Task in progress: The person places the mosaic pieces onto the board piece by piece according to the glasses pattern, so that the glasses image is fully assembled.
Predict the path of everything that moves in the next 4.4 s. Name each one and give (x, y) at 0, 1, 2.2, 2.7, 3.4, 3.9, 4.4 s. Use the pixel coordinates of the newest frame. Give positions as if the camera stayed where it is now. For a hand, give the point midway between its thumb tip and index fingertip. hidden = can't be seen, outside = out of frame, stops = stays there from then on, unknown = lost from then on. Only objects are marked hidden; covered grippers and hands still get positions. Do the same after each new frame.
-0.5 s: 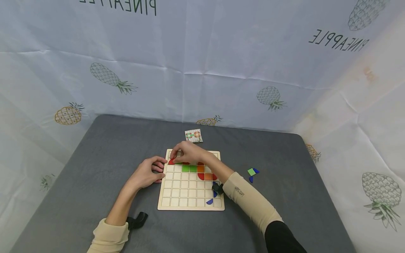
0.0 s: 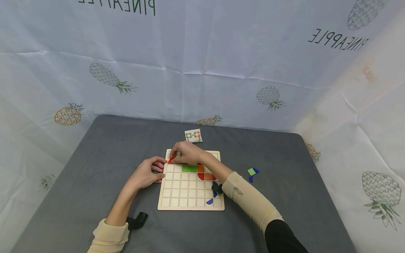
green square tile: (251, 171) hidden (251, 171) (243, 165) (197, 170) (174, 168) (171, 168)
right hand: (169, 162) (216, 164) (251, 174) (243, 169) (195, 173) (171, 171) (167, 170)

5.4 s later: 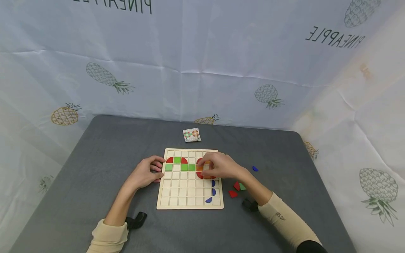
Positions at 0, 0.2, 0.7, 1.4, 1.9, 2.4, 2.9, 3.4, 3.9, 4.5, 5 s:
red quarter-circle tile: (237, 186) (237, 186) (237, 186) (234, 183) (233, 182) (230, 179) (214, 171) (179, 170) (168, 174) stops
right hand: (199, 173) (211, 177) (235, 189) (236, 185) (233, 185) (230, 184) (212, 175) (177, 174) (165, 179) (171, 177) (200, 177)

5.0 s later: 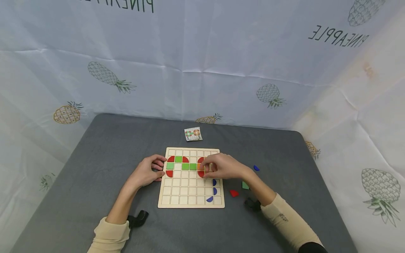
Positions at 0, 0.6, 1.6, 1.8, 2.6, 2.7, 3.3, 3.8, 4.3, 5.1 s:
green square tile: (245, 186) (245, 186) (239, 182) (231, 180) (183, 174) (181, 174) (177, 174) stops
right hand: (202, 176) (238, 189) (239, 186) (230, 184) (181, 178) (178, 178) (175, 177) (192, 178) (219, 188) (236, 197)

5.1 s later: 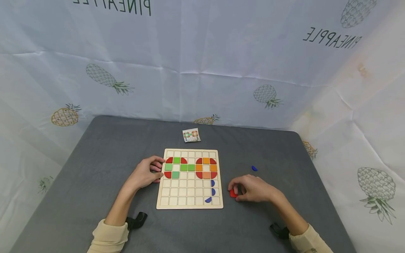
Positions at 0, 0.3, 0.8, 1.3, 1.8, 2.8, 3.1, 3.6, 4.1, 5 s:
red quarter-circle tile: (233, 194) (234, 195) (234, 196) (224, 186) (196, 176) (183, 175) stops
right hand: (234, 198) (236, 197) (233, 199) (222, 190) (193, 179) (188, 174) (206, 172) (239, 171) (255, 171) (256, 173)

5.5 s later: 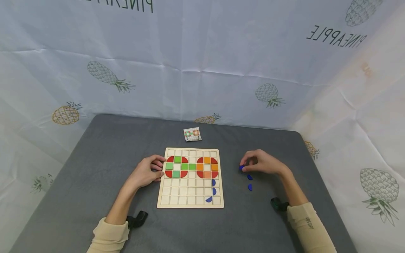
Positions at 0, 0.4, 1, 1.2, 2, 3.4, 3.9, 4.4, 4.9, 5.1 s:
blue semicircle tile: (242, 167) (214, 170) (173, 181) (170, 183) stops
blue semicircle tile: (249, 177) (249, 177) (249, 177) (249, 177) (249, 177) (249, 177) (249, 177) (251, 178) (228, 176) (211, 178)
right hand: (243, 170) (214, 172) (171, 185) (168, 186) (166, 183) (231, 178) (251, 180) (253, 180) (229, 179) (212, 181)

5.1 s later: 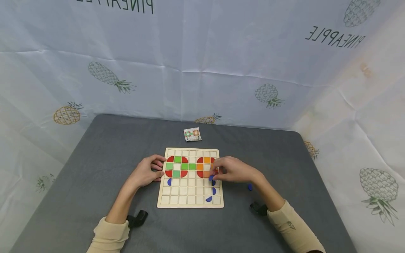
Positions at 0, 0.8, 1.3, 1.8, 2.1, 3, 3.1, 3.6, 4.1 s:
blue semicircle tile: (211, 178) (168, 189) stops
blue semicircle tile: (250, 187) (250, 187) (250, 187) hidden hidden (250, 186) (249, 186) (243, 183) (200, 190)
right hand: (211, 181) (167, 190) (169, 190) (203, 188) (228, 189) (251, 190) (251, 190) (243, 188) (199, 195)

